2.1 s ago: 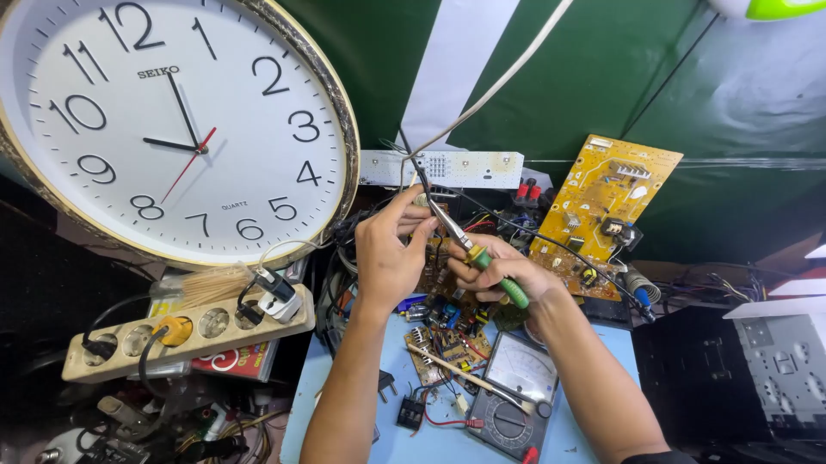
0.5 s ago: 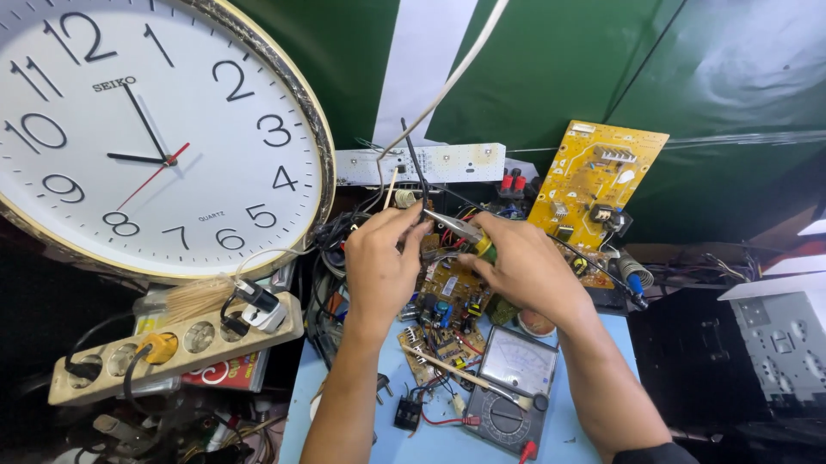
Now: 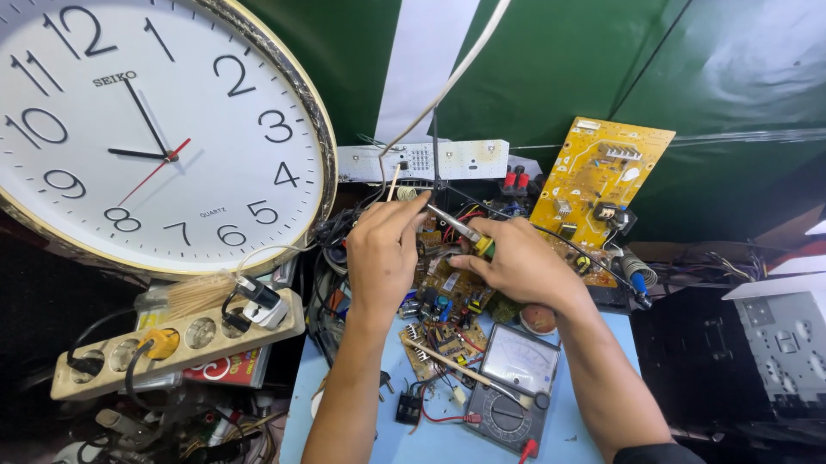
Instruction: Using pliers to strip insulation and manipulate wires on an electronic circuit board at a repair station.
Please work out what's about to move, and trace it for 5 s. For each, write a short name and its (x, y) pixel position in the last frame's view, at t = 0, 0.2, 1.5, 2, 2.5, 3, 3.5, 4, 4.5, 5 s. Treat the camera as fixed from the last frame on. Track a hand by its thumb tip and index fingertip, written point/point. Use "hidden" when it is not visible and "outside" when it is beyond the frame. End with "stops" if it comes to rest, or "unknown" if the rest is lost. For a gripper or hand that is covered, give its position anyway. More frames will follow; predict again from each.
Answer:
long-nose pliers with green and yellow handles: (481, 244) (474, 246) (508, 208) (497, 219) (501, 221) (509, 212) (501, 214) (503, 218) (506, 210) (491, 225)
black insulated cable: (436, 170) (421, 168) (459, 184) (458, 189) (465, 187) (466, 185) (461, 182) (468, 189) (467, 187) (457, 189)
left hand: (418, 211)/(428, 193) (419, 214)/(418, 200) (447, 219)/(453, 210) (444, 227)/(451, 224) (455, 225)/(459, 226) (460, 225)/(462, 225) (450, 220)/(454, 205) (455, 221)/(460, 216) (453, 220)/(459, 210) (447, 215)/(449, 202)
right hand: (457, 260)/(471, 253) (439, 262)/(450, 257) (464, 215)/(478, 196) (458, 221)/(466, 205) (464, 220)/(470, 208) (472, 220)/(478, 204) (469, 221)/(470, 202) (470, 220)/(475, 206) (468, 219)/(476, 201) (456, 227)/(461, 214)

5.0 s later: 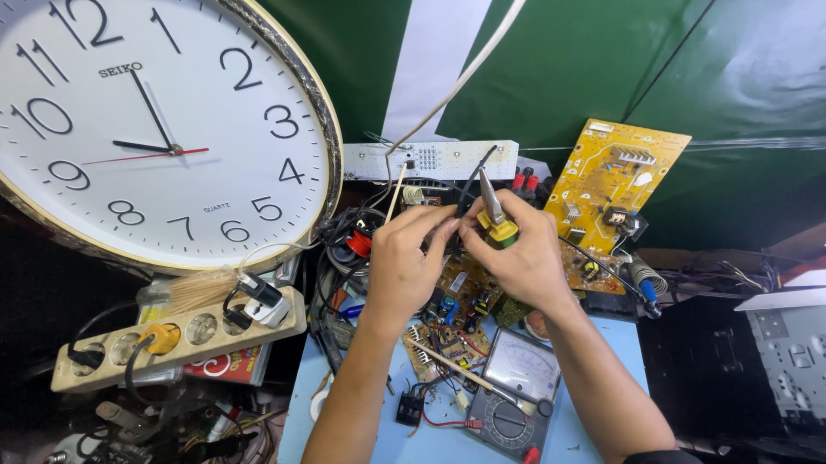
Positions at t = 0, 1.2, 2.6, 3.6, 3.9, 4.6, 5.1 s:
long-nose pliers with green and yellow handles: (499, 228) (516, 219) (510, 214) (504, 228) (500, 226) (506, 217) (496, 229)
black insulated cable: (466, 191) (472, 193) (469, 191) (474, 201) (469, 206) (472, 193) (449, 196)
left hand: (454, 217)/(457, 204) (457, 220)/(460, 197) (455, 230)/(454, 217) (457, 230)/(457, 202) (454, 228)/(456, 206) (455, 230)/(448, 210) (449, 235)/(435, 211)
right hand: (463, 229)/(469, 216) (476, 224)/(485, 208) (467, 235)/(475, 209) (468, 237)/(473, 219) (464, 239)/(469, 220) (466, 236)/(472, 209) (456, 247)/(453, 212)

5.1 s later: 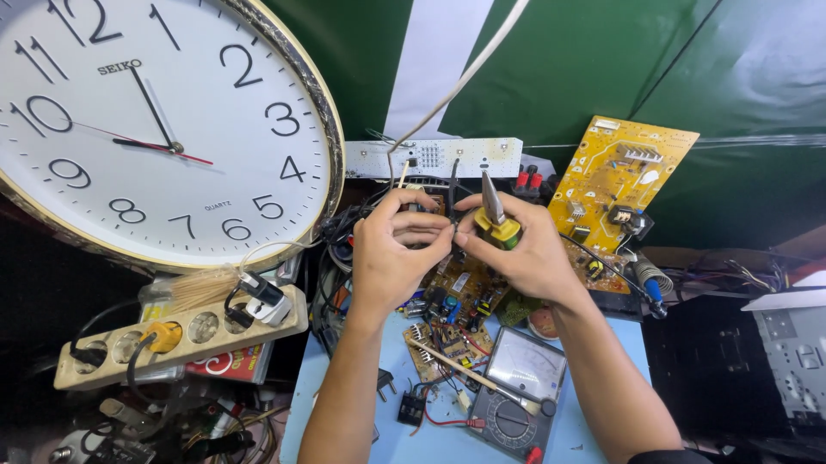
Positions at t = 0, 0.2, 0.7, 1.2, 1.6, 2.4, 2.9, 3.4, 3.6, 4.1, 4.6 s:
long-nose pliers with green and yellow handles: (499, 227) (497, 227) (492, 233) (530, 202) (533, 201) (525, 204) (508, 226) (494, 230) (493, 224) (502, 223) (500, 228)
black insulated cable: (452, 193) (453, 189) (462, 200) (491, 174) (491, 173) (481, 174) (455, 185) (454, 204) (455, 205) (456, 196) (422, 173)
left hand: (452, 233)/(438, 209) (448, 232)/(440, 209) (451, 236)/(445, 203) (468, 250)/(474, 236) (463, 250)/(475, 249) (456, 235)/(472, 236) (456, 226)/(452, 209) (446, 231)/(441, 206) (450, 229)/(443, 209) (450, 235)/(442, 194) (431, 207)/(430, 203)
right hand: (459, 245)/(456, 210) (461, 241)/(455, 208) (458, 242)/(460, 217) (493, 198)/(499, 176) (493, 198)/(501, 179) (483, 204)/(496, 185) (465, 229)/(476, 205) (458, 239)/(460, 220) (456, 239)/(459, 209) (462, 240)/(468, 213) (509, 255)/(464, 202)

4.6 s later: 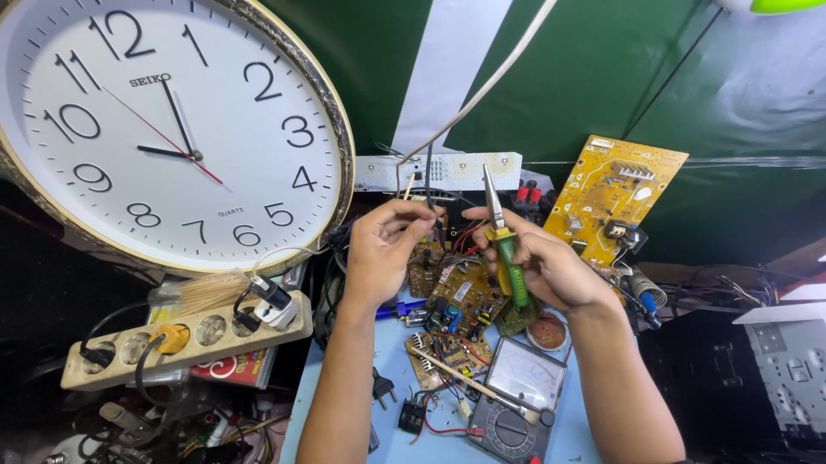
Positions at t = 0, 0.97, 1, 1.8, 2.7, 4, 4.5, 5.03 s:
long-nose pliers with green and yellow handles: (501, 237) (491, 255) (491, 257) (486, 255) (476, 271) (464, 267) stops
black insulated cable: (429, 184) (429, 186) (429, 187) (439, 184) (427, 189) (430, 178) (429, 170) (455, 181)
left hand: (436, 216)/(436, 212) (443, 223)/(426, 201) (445, 224)/(428, 201) (443, 228)/(430, 203) (440, 235)/(430, 208) (421, 221)/(424, 206) (420, 216)/(425, 200) (418, 206)/(431, 202)
right hand: (510, 263)/(467, 213) (492, 298)/(440, 243) (493, 299)/(440, 243) (489, 287)/(446, 243) (483, 301)/(424, 266) (444, 281)/(425, 271) (436, 277)/(452, 302) (437, 281)/(461, 306)

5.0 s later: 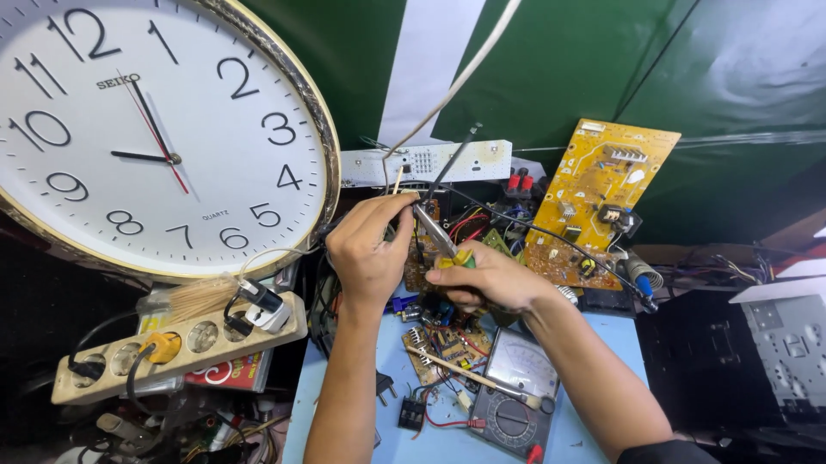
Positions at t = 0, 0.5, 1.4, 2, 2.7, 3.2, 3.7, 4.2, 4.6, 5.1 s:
long-nose pliers with green and yellow handles: (456, 259) (458, 258) (475, 247) (480, 233) (502, 228) (501, 228) (495, 232) (500, 229) (499, 227) (495, 235)
black insulated cable: (443, 174) (442, 181) (390, 184) (394, 181) (437, 189) (450, 185) (453, 182) (457, 178) stops
left hand: (405, 202)/(418, 197) (403, 202)/(412, 195) (416, 211)/(415, 208) (415, 204)/(417, 199) (449, 220)/(420, 206) (462, 225)/(435, 200) (443, 212)/(428, 187) (453, 218)/(434, 186) (452, 214)/(433, 198) (451, 214)/(433, 203)
right hand: (429, 277)/(454, 301) (431, 274)/(460, 297) (455, 250)/(478, 255) (469, 243)/(485, 236) (462, 227)/(476, 233) (460, 224)/(474, 220) (457, 224)/(468, 217) (464, 219)/(474, 218) (458, 219)/(467, 207) (458, 220)/(462, 206)

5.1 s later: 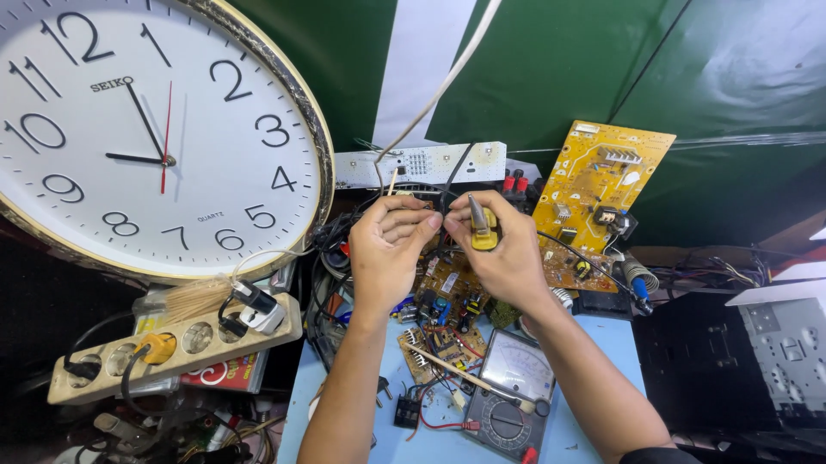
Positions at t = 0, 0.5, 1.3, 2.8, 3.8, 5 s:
black insulated cable: (450, 179) (458, 190) (457, 195) (461, 199) (449, 197) (450, 194)
left hand: (441, 214)/(423, 203) (441, 210)/(423, 196) (439, 216)/(421, 199) (441, 233)/(435, 203) (437, 240)/(436, 210) (437, 236)/(435, 225)
right hand: (448, 220)/(451, 206) (449, 218)/(450, 205) (452, 225)/(458, 204) (459, 234)/(452, 220) (452, 241)/(445, 226) (451, 234)/(446, 221)

